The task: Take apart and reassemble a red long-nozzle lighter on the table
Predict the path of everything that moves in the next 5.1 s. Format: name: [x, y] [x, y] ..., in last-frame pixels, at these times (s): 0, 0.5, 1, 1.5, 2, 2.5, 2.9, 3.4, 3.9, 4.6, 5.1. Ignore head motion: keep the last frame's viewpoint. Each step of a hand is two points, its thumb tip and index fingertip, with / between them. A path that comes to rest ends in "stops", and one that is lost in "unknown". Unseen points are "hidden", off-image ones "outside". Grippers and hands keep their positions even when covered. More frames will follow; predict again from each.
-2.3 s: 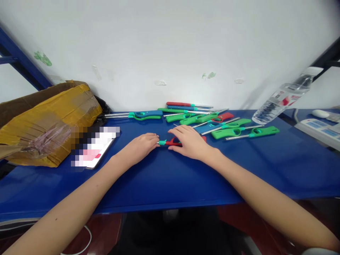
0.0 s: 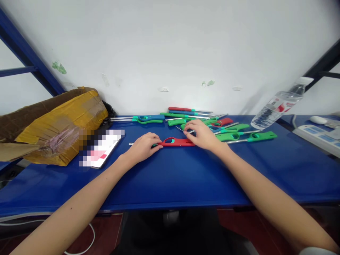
left hand: [162, 146]/[163, 145] [162, 150]/[166, 148] [161, 149]/[164, 149] [162, 148]/[164, 148] [161, 147]/[164, 145] [161, 146]/[163, 146] [162, 145]/[163, 147] [162, 146]/[162, 148] [162, 147]/[162, 148] [162, 149]/[164, 143] [166, 154]/[164, 138]
right hand: [186, 133]/[184, 133] [171, 150]/[165, 140] [171, 148]/[166, 145] [172, 148]/[167, 145] [172, 147]/[168, 145] [171, 147]/[169, 147] [171, 147]/[170, 148] [171, 147]/[169, 147] [171, 147]/[169, 147] [172, 146]/[170, 145] [170, 147]/[171, 145]

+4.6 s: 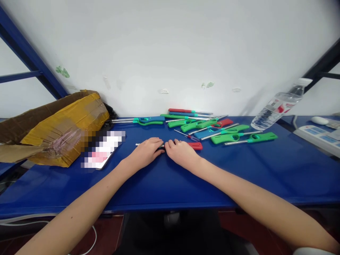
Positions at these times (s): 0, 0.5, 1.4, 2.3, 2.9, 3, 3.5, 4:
left hand: [163, 150]/[165, 144] [167, 155]/[164, 139] [167, 155]/[164, 140] [167, 154]/[165, 140] [168, 154]/[164, 140] [168, 155]/[164, 140] [167, 149]/[167, 143] [166, 149]/[167, 145]
right hand: [172, 147]/[170, 146] [171, 148]/[172, 146] [175, 147]/[172, 145] [173, 146]/[172, 145] [172, 147]/[171, 140] [175, 147]/[174, 139] [178, 145]/[177, 142] [177, 147]/[179, 143]

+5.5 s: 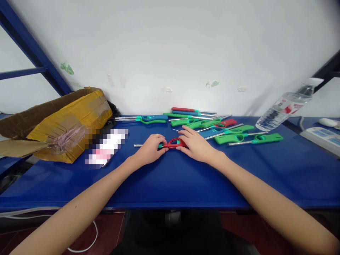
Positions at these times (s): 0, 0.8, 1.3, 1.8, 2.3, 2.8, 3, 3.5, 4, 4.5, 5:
left hand: [167, 149]/[167, 147] [167, 148]/[166, 146] [167, 148]/[167, 147] [167, 148]/[167, 147] [167, 147]/[168, 146] [166, 147]/[167, 147] [166, 147]/[168, 146] [165, 142]/[167, 143] [164, 146]/[166, 145] [164, 142]/[165, 137] [165, 144]/[166, 139]
right hand: [178, 147]/[178, 141] [179, 142]/[177, 140] [180, 141]/[178, 135] [180, 138]/[176, 132] [184, 138]/[179, 134] [184, 135]/[181, 137] [184, 134]/[182, 136] [189, 135]/[183, 131] [188, 134]/[184, 131] [187, 131]/[183, 130] [187, 131]/[183, 130]

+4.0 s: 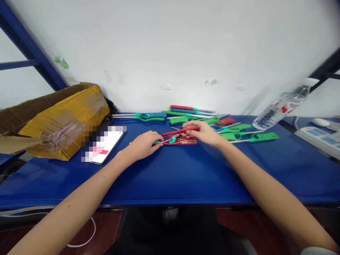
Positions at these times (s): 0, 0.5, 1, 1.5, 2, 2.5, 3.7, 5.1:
left hand: [162, 143]/[164, 143] [162, 140]/[164, 134] [164, 142]/[164, 137] [159, 141]/[159, 142] [159, 141]/[161, 142] [160, 143]/[159, 145] [165, 148]/[169, 136] [164, 144]/[163, 145]
right hand: [186, 132]/[183, 129] [185, 129]/[181, 128] [186, 128]/[181, 128] [186, 125]/[183, 124] [186, 127]/[182, 126] [184, 135]/[179, 134] [175, 147]/[175, 149] [176, 143]/[175, 145]

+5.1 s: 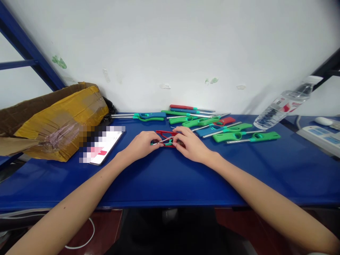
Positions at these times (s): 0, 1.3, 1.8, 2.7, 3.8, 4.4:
red lighter casing half: hidden [173, 146] [173, 147] [175, 151] [181, 153] [179, 152]
teal lighter trigger: [169, 143] [170, 145] [170, 145] [173, 149] [158, 127] [153, 134]
left hand: [163, 144]/[163, 145] [158, 134]/[159, 133] [160, 139]/[162, 134] [161, 141]/[163, 138] [155, 130]/[155, 131] [161, 140]/[160, 132]
right hand: [175, 144]/[174, 145] [178, 137]/[176, 135] [175, 138]/[170, 139] [177, 150]/[172, 148] [178, 146]/[176, 143] [186, 161]/[179, 148]

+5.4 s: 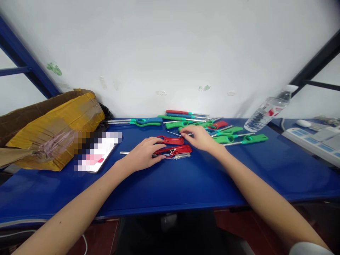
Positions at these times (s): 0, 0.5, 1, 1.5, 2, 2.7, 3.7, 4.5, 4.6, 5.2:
red lighter casing half: [170, 140] [167, 139] [162, 138] [161, 135] stops
left hand: [164, 157]/[168, 148] [164, 155]/[163, 142] [160, 150]/[158, 142] [161, 149]/[158, 138] [159, 161]/[159, 145] [158, 158]/[156, 154] [157, 154]/[156, 155] [164, 155]/[165, 148] [164, 155]/[164, 148] [166, 151]/[169, 149]
right hand: [183, 134]/[179, 135] [184, 140]/[180, 138] [182, 140]/[179, 138] [180, 140]/[177, 137] [181, 142]/[178, 137] [175, 151]/[173, 152] [176, 146]/[175, 148] [175, 147]/[170, 148] stops

